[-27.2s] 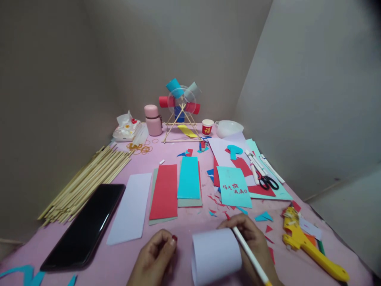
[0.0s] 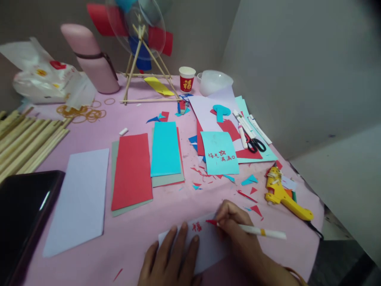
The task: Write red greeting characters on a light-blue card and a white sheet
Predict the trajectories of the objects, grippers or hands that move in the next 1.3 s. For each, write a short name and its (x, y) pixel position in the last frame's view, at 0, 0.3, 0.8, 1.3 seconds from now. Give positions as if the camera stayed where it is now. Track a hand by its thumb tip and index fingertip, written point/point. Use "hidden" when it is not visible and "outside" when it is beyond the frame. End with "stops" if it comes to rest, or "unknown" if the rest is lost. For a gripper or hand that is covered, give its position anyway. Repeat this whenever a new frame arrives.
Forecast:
white marker with red tip: (247, 229) (247, 220) (249, 220) (253, 218)
left hand: (189, 263)/(196, 240) (187, 263)/(195, 246) (186, 270)/(188, 257) (187, 271)/(188, 258)
right hand: (221, 224)/(222, 228) (222, 213)/(224, 217) (225, 212)/(228, 216) (227, 206)/(231, 206)

